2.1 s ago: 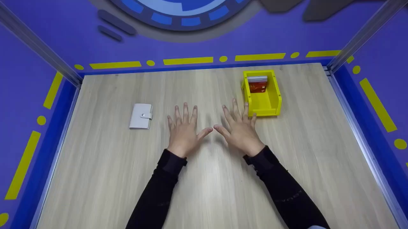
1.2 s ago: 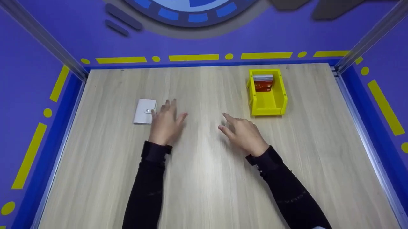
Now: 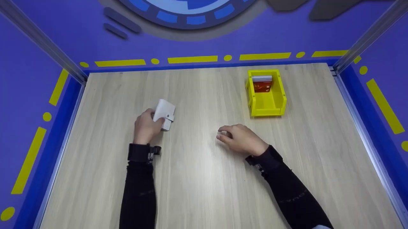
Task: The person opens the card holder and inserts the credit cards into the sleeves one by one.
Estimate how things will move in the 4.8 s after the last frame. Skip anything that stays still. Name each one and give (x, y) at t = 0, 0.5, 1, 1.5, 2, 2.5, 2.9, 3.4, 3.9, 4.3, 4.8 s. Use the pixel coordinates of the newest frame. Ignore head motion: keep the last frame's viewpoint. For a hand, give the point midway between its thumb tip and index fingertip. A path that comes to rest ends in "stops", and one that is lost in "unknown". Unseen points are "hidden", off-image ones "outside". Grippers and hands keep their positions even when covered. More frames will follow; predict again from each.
white card holder: (164, 114) (209, 116) (221, 120) (220, 119) (221, 120) (227, 127) (230, 134) (221, 140) (224, 141) stops
left hand: (164, 118) (207, 121) (223, 128) (220, 126) (218, 124) (215, 119) (217, 125) (209, 135) (206, 139) stops
right hand: (220, 137) (218, 129) (226, 127) (233, 122) (232, 122) (235, 127) (237, 131) (231, 137) (237, 132) (233, 132) (231, 133)

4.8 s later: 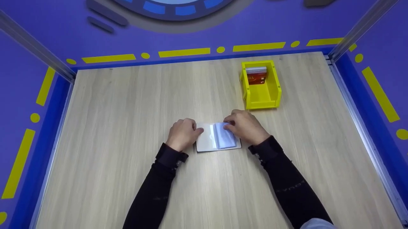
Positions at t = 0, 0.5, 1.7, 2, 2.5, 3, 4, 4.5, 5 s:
right hand: (226, 127) (226, 127) (224, 126) (217, 129) (214, 133) (214, 133) (244, 102) (258, 80) (258, 75)

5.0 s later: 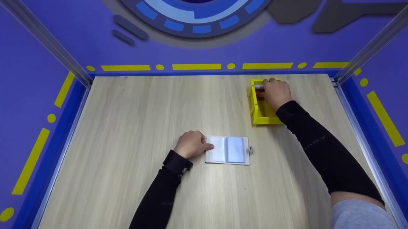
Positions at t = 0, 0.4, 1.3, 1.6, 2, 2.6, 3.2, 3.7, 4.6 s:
red credit card: (262, 94) (263, 93) (230, 151) (231, 149) (228, 147) (219, 148) stops
right hand: (266, 92) (269, 93) (238, 149) (239, 148) (236, 147) (230, 149) (228, 149) (237, 140) (221, 142)

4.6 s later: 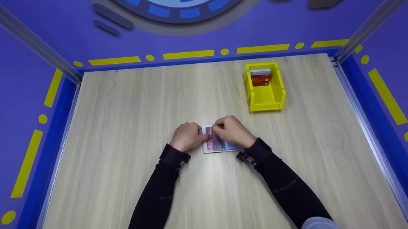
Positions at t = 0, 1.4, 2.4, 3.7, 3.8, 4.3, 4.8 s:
red credit card: (261, 81) (261, 81) (258, 80) (230, 137) stops
right hand: (218, 132) (262, 84) (264, 79) (238, 136) (238, 136) (237, 136) (235, 135)

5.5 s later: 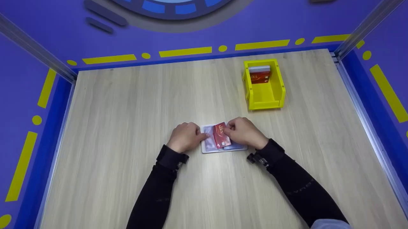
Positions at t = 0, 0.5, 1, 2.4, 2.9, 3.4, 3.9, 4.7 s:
red credit card: (222, 135) (217, 136) (213, 137) stops
right hand: (231, 135) (227, 137) (223, 139) (234, 125) (224, 126) (213, 131) (212, 130) (230, 118)

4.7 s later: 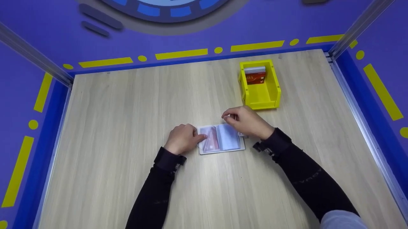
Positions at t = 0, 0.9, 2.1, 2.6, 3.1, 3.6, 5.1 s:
red credit card: (256, 79) (254, 79) (227, 118) (220, 138) (215, 138) (211, 138) (210, 138)
right hand: (226, 119) (257, 76) (234, 118) (229, 139) (224, 139) (219, 140) (231, 129)

